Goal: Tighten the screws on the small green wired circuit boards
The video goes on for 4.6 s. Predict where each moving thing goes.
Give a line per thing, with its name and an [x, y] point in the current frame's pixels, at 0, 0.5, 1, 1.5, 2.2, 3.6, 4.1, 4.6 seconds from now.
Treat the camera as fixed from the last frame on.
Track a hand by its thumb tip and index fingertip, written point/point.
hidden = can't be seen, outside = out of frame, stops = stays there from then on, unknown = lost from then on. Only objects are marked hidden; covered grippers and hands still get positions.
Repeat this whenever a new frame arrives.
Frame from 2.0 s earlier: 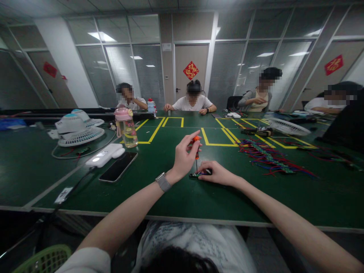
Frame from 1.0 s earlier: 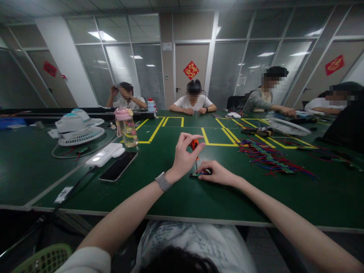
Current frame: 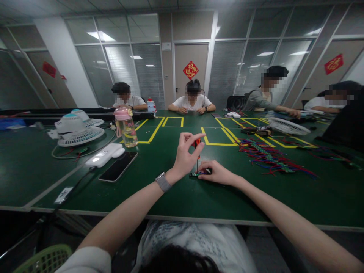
orange and black screwdriver: [198, 154] [196, 154] [196, 154] [196, 154] [196, 151] [182, 163] stops
small green wired circuit board: [196, 174] [195, 174] [195, 174] [195, 174] [195, 170] [198, 167] stops
left hand: [201, 143]/[205, 135] [200, 143]/[202, 137] [200, 142]/[203, 136] [200, 142]/[202, 135] [199, 142]/[200, 131] [197, 171]/[197, 167] stops
right hand: [198, 177]/[196, 175] [198, 178]/[195, 174] [198, 178]/[196, 175] [199, 177]/[199, 172] [199, 172]/[199, 172] [200, 169]/[197, 170] [201, 169]/[198, 172] [201, 165]/[199, 168]

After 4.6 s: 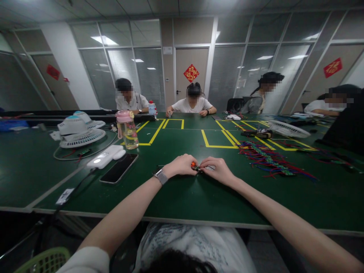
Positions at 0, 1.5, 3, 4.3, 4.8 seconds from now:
small green wired circuit board: [198, 170] [280, 187] [286, 188] hidden hidden
left hand: [198, 174]/[198, 169] [202, 162]/[196, 163] stops
right hand: [202, 168]/[199, 170] [286, 191]/[283, 189] [299, 199]/[288, 201] [288, 194]/[287, 185] [286, 187]/[289, 177]

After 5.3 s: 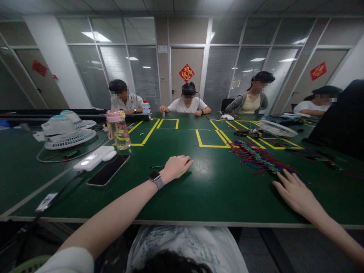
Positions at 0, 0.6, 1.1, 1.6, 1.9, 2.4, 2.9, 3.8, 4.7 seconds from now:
orange and black screwdriver: [171, 166] [171, 165] [170, 166] [171, 165] [171, 165] [171, 166] [171, 165] [171, 166] [176, 143]
small green wired circuit board: hidden hidden hidden hidden [231, 143] [223, 141] [221, 141] [202, 139] [187, 173]
left hand: [193, 161]/[189, 163] [193, 161]/[189, 163] [190, 163]/[189, 162] [190, 163]/[189, 162] [190, 163]/[189, 163] [190, 163]/[189, 163] [191, 163]/[189, 163] [191, 164]/[189, 163] [177, 130]/[182, 132]

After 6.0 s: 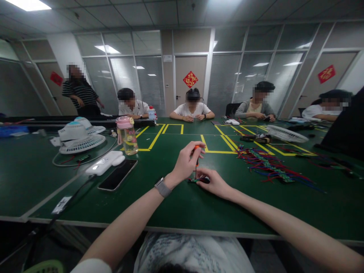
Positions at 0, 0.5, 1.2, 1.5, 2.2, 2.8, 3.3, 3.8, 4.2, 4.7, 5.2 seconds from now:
left hand: [202, 149]/[206, 148] [208, 146]/[212, 145] [203, 149]/[211, 145] [203, 148]/[208, 146] [206, 150]/[206, 148] [198, 145]/[206, 142] [201, 147]/[205, 144] [203, 149]/[203, 146] [200, 147]/[201, 145] [197, 145]/[202, 142] [195, 145]/[201, 139]
right hand: [198, 182]/[191, 173] [198, 183]/[193, 182] stops

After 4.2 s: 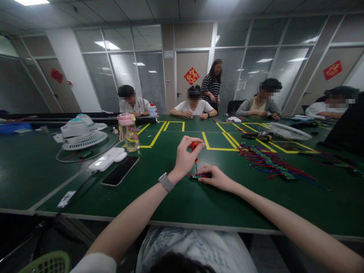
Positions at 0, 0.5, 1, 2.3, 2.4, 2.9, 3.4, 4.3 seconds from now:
left hand: [202, 144]/[204, 142] [199, 142]/[204, 138] [198, 141]/[204, 135] [203, 144]/[204, 143] [199, 141]/[204, 140] [197, 140]/[203, 135] stops

